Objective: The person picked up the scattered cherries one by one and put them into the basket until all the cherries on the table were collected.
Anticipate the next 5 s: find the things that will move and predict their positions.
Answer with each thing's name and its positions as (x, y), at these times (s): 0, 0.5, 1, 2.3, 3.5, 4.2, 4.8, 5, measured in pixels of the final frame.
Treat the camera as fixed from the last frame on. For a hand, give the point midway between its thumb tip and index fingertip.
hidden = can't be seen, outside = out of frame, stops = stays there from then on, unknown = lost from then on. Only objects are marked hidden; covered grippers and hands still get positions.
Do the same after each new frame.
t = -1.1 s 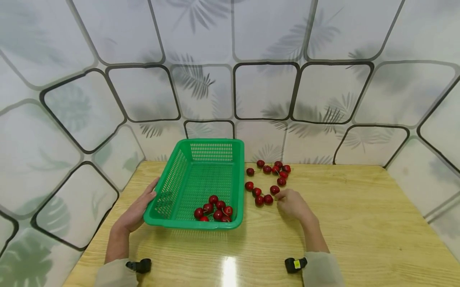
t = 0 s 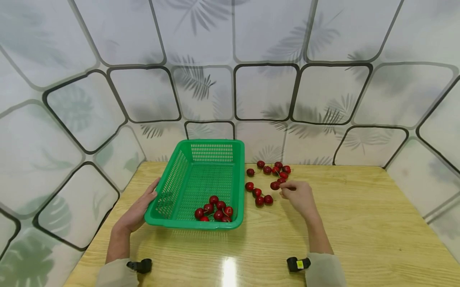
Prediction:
red cherry: (275, 186) (274, 174) (263, 174) (210, 192) (203, 203) stops
right hand: (281, 188) (281, 180) (272, 180) (219, 189) (211, 200) (211, 201) (209, 199) (206, 197)

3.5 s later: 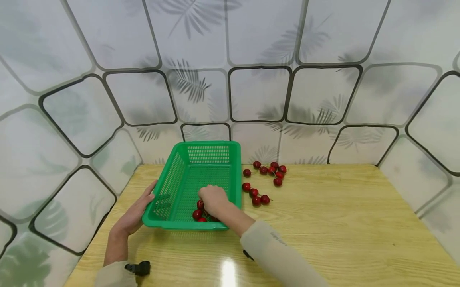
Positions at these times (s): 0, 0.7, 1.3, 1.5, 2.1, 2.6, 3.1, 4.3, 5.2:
right hand: (208, 201) (208, 202) (206, 199) (204, 198) (210, 179) (235, 169) (271, 173) (272, 170) (273, 168)

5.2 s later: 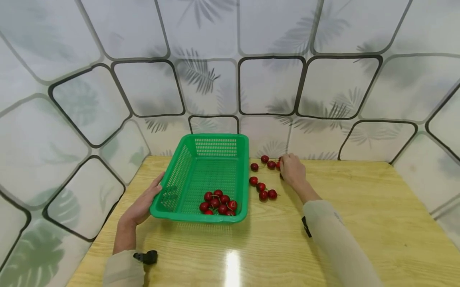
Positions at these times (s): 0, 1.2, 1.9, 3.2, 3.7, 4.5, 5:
red cherry: hidden (247, 160) (229, 185) (230, 190) stops
right hand: (282, 163) (255, 151) (227, 172) (231, 181) (228, 178) (228, 172) (264, 163)

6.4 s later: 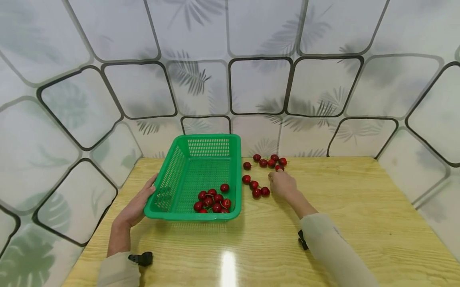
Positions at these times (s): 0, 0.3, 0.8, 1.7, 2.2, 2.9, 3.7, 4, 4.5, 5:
red cherry: (279, 168) (279, 168) (279, 168) (280, 169) (270, 164) (239, 158) (229, 184) (225, 193) stops
right hand: (271, 182) (274, 183) (271, 172) (279, 181) (269, 167) (242, 164) (227, 185) stops

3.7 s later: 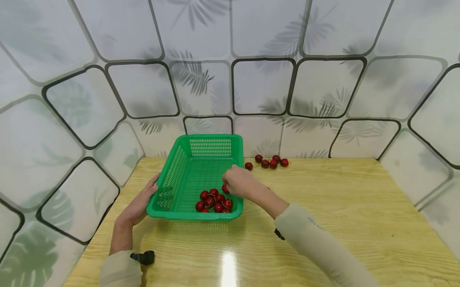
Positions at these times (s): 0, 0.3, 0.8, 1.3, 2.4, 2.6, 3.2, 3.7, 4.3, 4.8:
red cherry: (231, 184) (227, 193) stops
right hand: (229, 185) (230, 188) (230, 186) (229, 187) (247, 172) (257, 173) (274, 175) (275, 181) (276, 192) (274, 197)

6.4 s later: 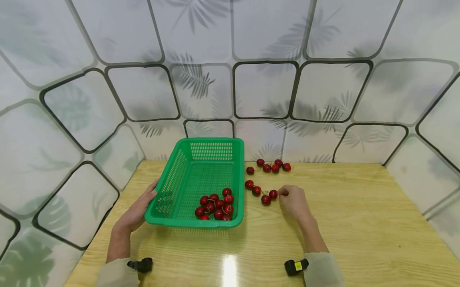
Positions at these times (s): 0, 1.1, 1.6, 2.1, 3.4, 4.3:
red cherry: (273, 195) (268, 175) (248, 163) (203, 186) (194, 216) (185, 217)
right hand: (278, 195) (276, 177) (255, 166) (210, 185) (198, 211) (198, 209)

